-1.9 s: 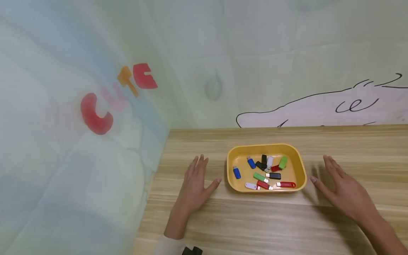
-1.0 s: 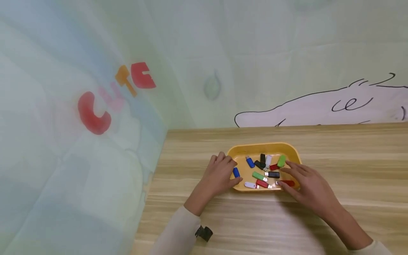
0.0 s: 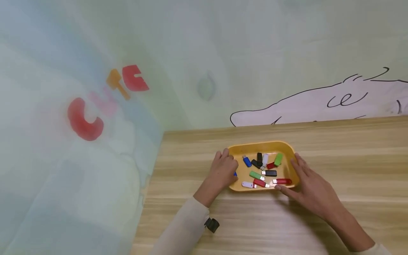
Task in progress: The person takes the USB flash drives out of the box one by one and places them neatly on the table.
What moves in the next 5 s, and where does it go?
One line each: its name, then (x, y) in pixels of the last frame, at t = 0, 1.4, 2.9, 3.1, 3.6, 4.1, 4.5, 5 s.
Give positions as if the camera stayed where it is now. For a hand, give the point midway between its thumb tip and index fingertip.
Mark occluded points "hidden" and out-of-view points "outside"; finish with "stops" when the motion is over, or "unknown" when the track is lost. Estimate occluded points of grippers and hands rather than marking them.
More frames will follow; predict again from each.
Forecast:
blue USB flash drive: (235, 174) (234, 170) (229, 191) (231, 194) (232, 202) (230, 203) stops
left hand: (228, 175) (230, 170) (226, 190) (227, 195) (228, 201) stops

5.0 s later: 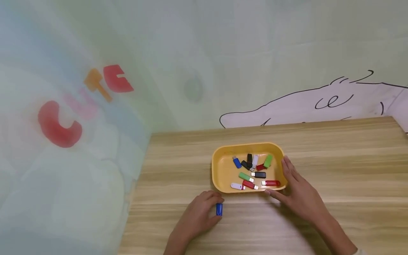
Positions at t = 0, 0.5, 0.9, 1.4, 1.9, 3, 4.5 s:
left hand: (215, 207) (213, 192) (215, 182) (220, 169) (228, 162) (230, 164) (229, 169)

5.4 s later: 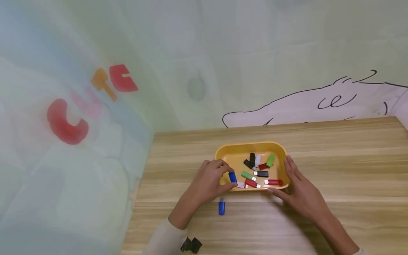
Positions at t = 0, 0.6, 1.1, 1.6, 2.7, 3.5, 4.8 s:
blue USB flash drive: (233, 177) (231, 183) (232, 191) (235, 201) (233, 209) stops
left hand: (227, 179) (225, 185) (226, 193) (229, 201) (227, 211) stops

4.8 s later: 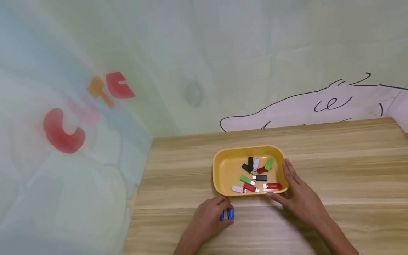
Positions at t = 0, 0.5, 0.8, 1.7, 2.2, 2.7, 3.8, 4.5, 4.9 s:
left hand: (225, 214) (225, 213) (225, 207) (228, 179) (230, 170) (236, 168) (241, 170) stops

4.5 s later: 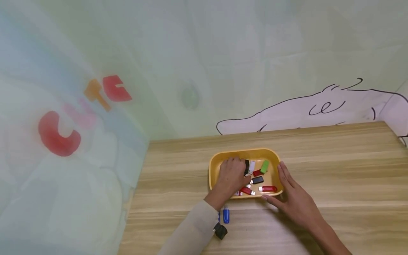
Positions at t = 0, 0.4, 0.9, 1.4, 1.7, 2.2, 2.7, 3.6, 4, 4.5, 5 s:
black USB flash drive: hidden hidden (241, 173) (238, 176) (236, 178) (236, 183) (237, 189) (238, 199) (237, 204) (235, 212) (237, 215)
left hand: (238, 171) (235, 172) (233, 173) (230, 174) (230, 176) (231, 183) (232, 188) (231, 198) (231, 203) (230, 210) (230, 216)

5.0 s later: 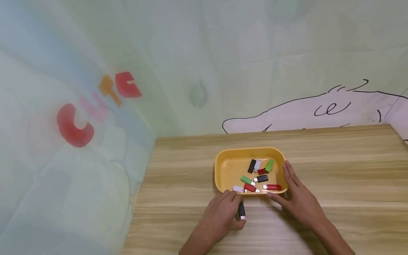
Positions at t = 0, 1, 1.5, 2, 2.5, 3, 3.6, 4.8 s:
left hand: (235, 211) (234, 215) (234, 214) (233, 213) (234, 214) (233, 213) (236, 210) (237, 179)

